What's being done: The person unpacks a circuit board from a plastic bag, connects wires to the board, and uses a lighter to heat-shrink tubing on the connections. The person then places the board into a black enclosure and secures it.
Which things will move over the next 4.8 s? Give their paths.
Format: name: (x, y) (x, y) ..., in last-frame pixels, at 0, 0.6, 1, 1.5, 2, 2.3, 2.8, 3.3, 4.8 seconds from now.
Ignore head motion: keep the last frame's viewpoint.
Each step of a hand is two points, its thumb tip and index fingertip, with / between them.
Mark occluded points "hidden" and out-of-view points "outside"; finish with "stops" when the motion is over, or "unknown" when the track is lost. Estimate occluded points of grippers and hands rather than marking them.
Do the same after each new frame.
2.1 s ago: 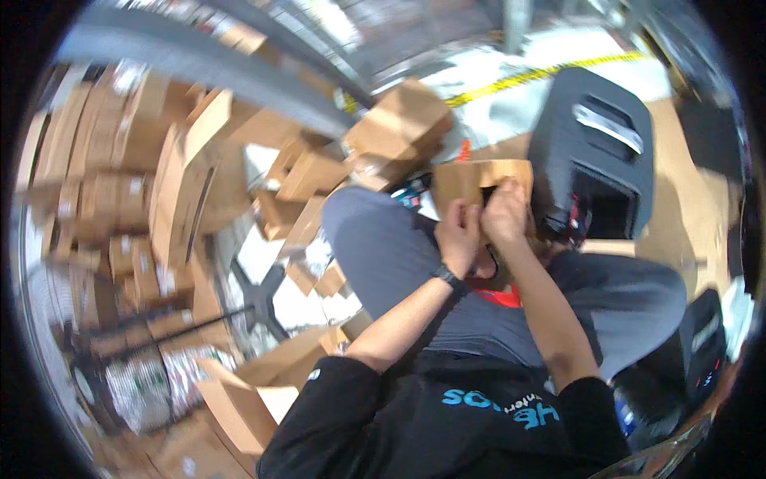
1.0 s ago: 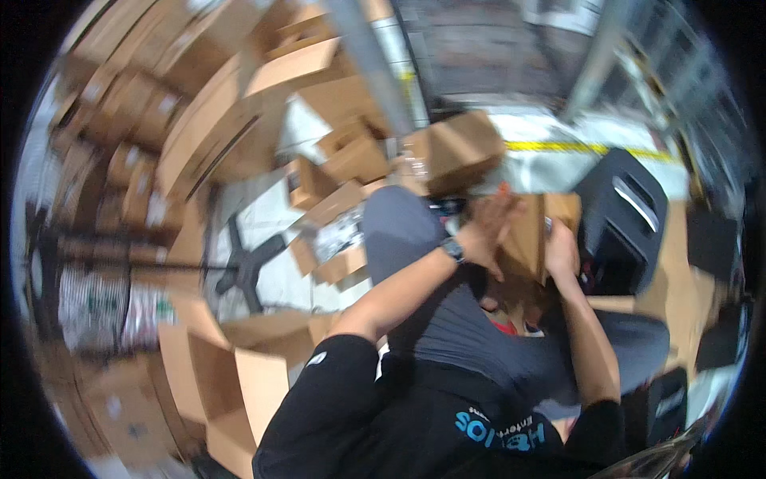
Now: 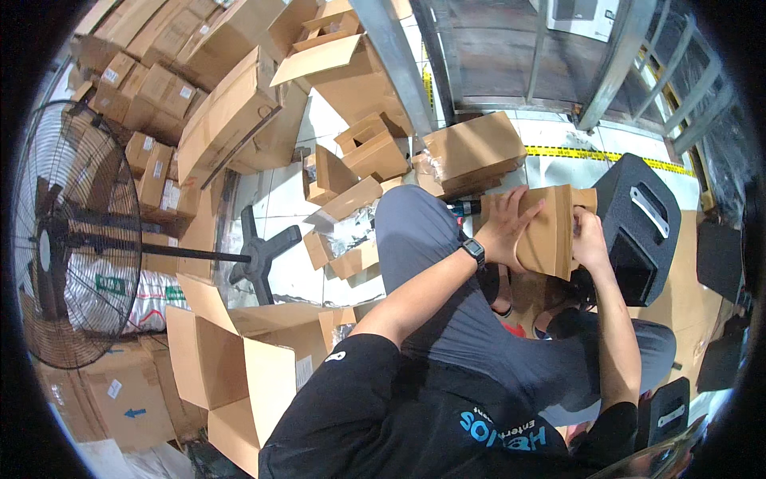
small brown cardboard box: (541, 230) (503, 146) (473, 142) stops
blue circuit board on black panel: hidden (665, 191) (602, 271) (574, 262) (522, 242) (519, 246) (505, 253) hidden (497, 292)
clear plastic bag: (598, 211) (676, 194) (610, 267) (582, 259) (570, 236) (562, 249) (545, 270) (576, 283) (522, 313)
left hand: (520, 272)/(540, 200) (484, 203)/(473, 119) (474, 177)/(474, 127) (509, 235)/(529, 238) (471, 223)/(502, 223) (469, 223)/(499, 224) (455, 228)/(481, 225) unknown
right hand: (566, 228)/(568, 214) (732, 204)/(731, 183) (651, 269)/(655, 250) (626, 267)/(626, 248) (692, 265)/(716, 255) (636, 263)/(632, 244) (626, 270)/(620, 276) (634, 334)/(622, 312) (555, 317)/(547, 300)

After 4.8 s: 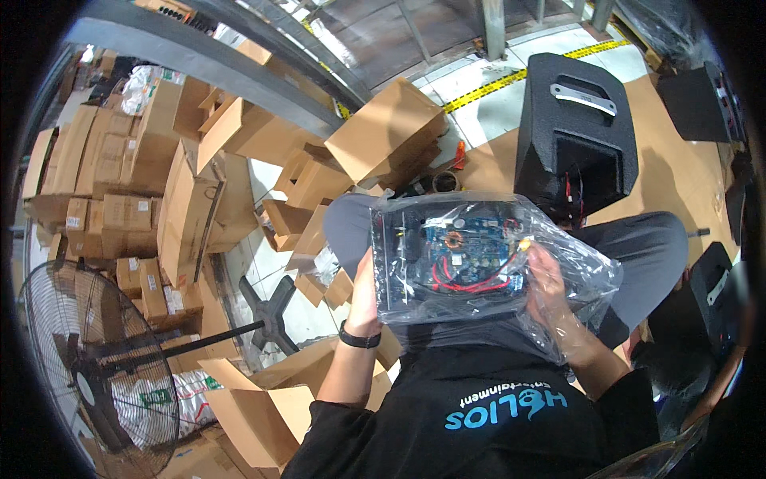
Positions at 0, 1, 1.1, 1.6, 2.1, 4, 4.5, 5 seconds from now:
small brown cardboard box: (385, 132) (385, 132) (385, 132) (385, 132) (385, 132) (358, 113) (354, 107) (364, 74)
blue circuit board on black panel: (455, 257) (542, 251) (563, 247) (585, 240) (567, 247) (549, 243) (561, 246) (565, 260)
clear plastic bag: (491, 266) (433, 260) (388, 257) (311, 177) (317, 161) (329, 100) hidden hidden
left hand: (371, 243)/(395, 236) (385, 292)/(369, 275) (328, 272)/(324, 267) (340, 169)/(333, 167) (350, 152)/(339, 153) (342, 81)/(348, 92) (353, 109)/(342, 97) (362, 66)/(349, 52)
right hand: (532, 253)/(517, 240) (609, 253)/(595, 241) (624, 248)/(611, 236) (642, 252)/(630, 235) (628, 255)/(614, 245) (609, 271)/(595, 261) (622, 275)/(611, 262) (626, 296)/(616, 283)

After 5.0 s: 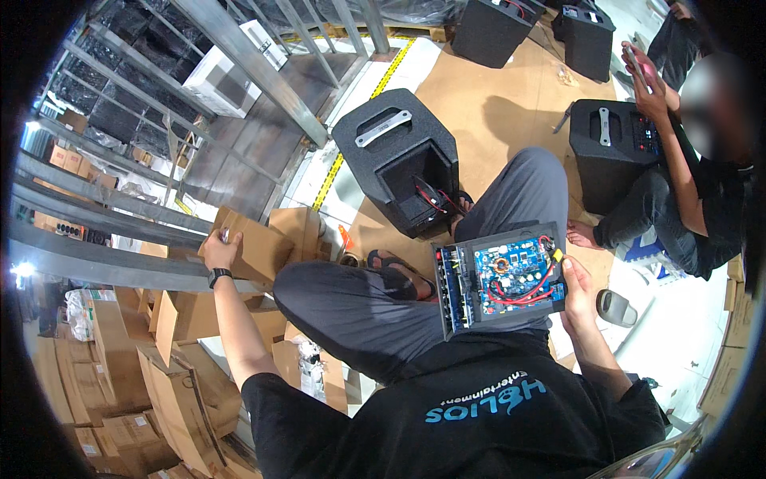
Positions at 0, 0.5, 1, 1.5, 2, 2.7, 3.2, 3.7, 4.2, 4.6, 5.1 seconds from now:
small brown cardboard box: (249, 245) (267, 284) (275, 306) (285, 317) (272, 278) (264, 262) (298, 245) (291, 287) (304, 295) stops
small brown cardboard box: (296, 232) (296, 232) (296, 232) (296, 232) (296, 232) (296, 232) (296, 232) (296, 232) (296, 232) (311, 216) (238, 218)
blue circuit board on black panel: (503, 278) (504, 270) (513, 270) (523, 280) (534, 271) (539, 268) (544, 264) (543, 267) (545, 261) (552, 268) (544, 260)
left hand: (242, 238)/(222, 231) (268, 281)/(247, 266) (271, 298)/(250, 289) (266, 308)/(249, 313) (261, 263)/(252, 254) (253, 261)/(240, 262) (279, 277)/(280, 280) (283, 320)/(284, 323) (300, 327)/(293, 345) (314, 237)/(302, 239) (252, 270)/(249, 268)
right hand: (566, 259)/(552, 257) (557, 244)/(540, 246) (566, 245)/(548, 246) (579, 253)/(564, 252) (587, 248)/(571, 245) (591, 249)/(578, 243) (595, 247)/(582, 241) (596, 251)/(583, 246) (598, 247)/(585, 239) (604, 255)/(592, 248) (599, 250)/(586, 244)

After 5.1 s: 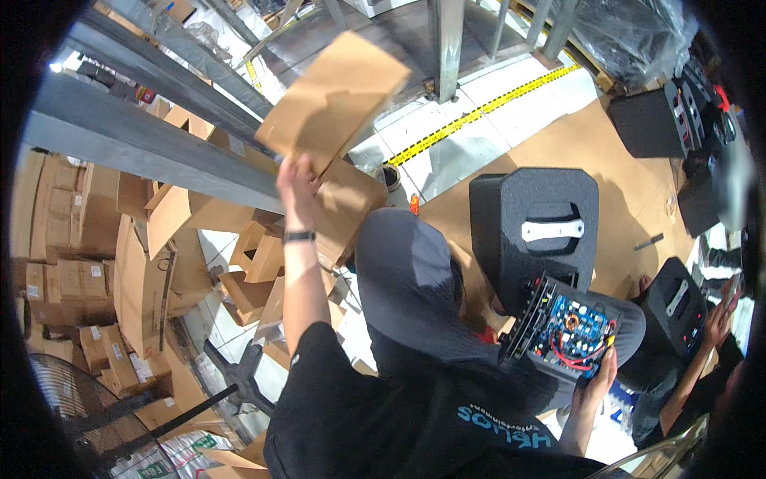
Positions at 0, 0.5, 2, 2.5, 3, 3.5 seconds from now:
small brown cardboard box: (335, 102) (322, 196) stops
blue circuit board on black panel: (565, 329) (565, 334) (578, 343) (567, 359) (551, 375) (552, 381)
black speaker enclosure with silver handle: (536, 237) (536, 237) (503, 169) (512, 190) (521, 231) (515, 246)
left hand: (307, 161)/(304, 157) (292, 225)/(294, 223) (507, 129)/(502, 113) (518, 169)/(511, 157) (528, 232)/(522, 221) (518, 248)/(518, 234)
right hand: (612, 351)/(605, 339) (608, 370)/(606, 353) (610, 379)/(605, 367) (595, 400)/(592, 386) (576, 418)/(575, 404) (572, 422)/(569, 411)

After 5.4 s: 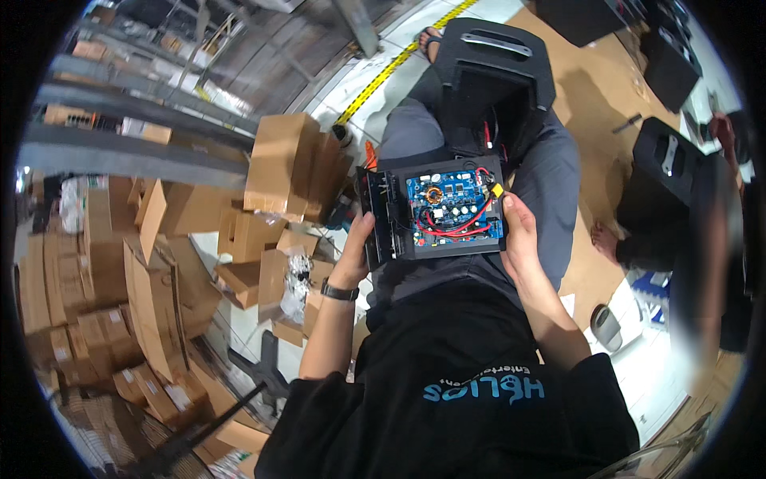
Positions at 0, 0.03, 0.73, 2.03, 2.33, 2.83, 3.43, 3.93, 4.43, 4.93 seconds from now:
blue circuit board on black panel: (436, 210) (436, 209) (375, 215) (393, 220) stops
black cable with white connector: hidden hidden (480, 145) (463, 164) (466, 168) (472, 173) (452, 161) (445, 150) (452, 152) (451, 153)
left hand: (367, 213)/(382, 198) (369, 212)/(385, 200) (344, 202)/(350, 164) (323, 161)/(359, 169) (294, 183)/(317, 176) (465, 191)/(467, 172) (443, 176)/(444, 164) (439, 158)/(435, 146) stops
right hand: (506, 196)/(489, 194) (505, 199)/(489, 197) (478, 156)/(487, 143) (472, 149)/(466, 138) (473, 160)/(469, 143) (484, 164)/(481, 153) (457, 157)/(457, 150) (449, 149)/(453, 149) (457, 152)/(459, 152) (460, 152)/(460, 147)

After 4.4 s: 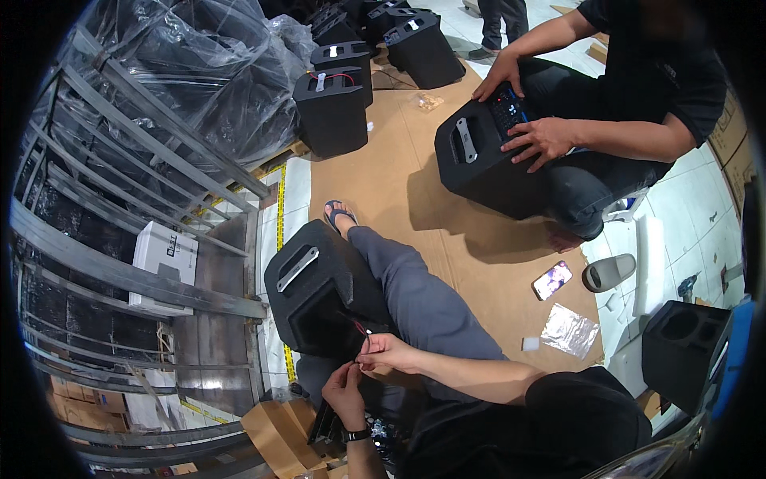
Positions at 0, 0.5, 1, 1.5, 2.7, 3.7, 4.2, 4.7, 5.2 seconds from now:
blue circuit board on black panel: (365, 433) (365, 433) (365, 433) (365, 433) (365, 433) (368, 432) (368, 431) (367, 423) (386, 364)
black cable with white connector: (359, 359) (359, 360) (363, 359) (378, 362) (364, 353) (322, 334) (321, 347) (313, 346) (311, 335)
left hand: (352, 367)/(350, 363) (351, 369)/(352, 364) (357, 369)/(362, 359) (378, 376)/(378, 364) (359, 362)/(353, 353) (303, 334)/(313, 325) (315, 349)/(321, 337) (310, 348)/(311, 334) (301, 335)/(303, 324)
right hand: (359, 359)/(362, 355) (362, 355)/(361, 350) (363, 354)/(361, 346) (382, 352)/(378, 347) (368, 343)/(369, 347) (354, 390)/(365, 375) (326, 406)/(354, 379) (350, 381)/(361, 381) (395, 298)/(405, 309)

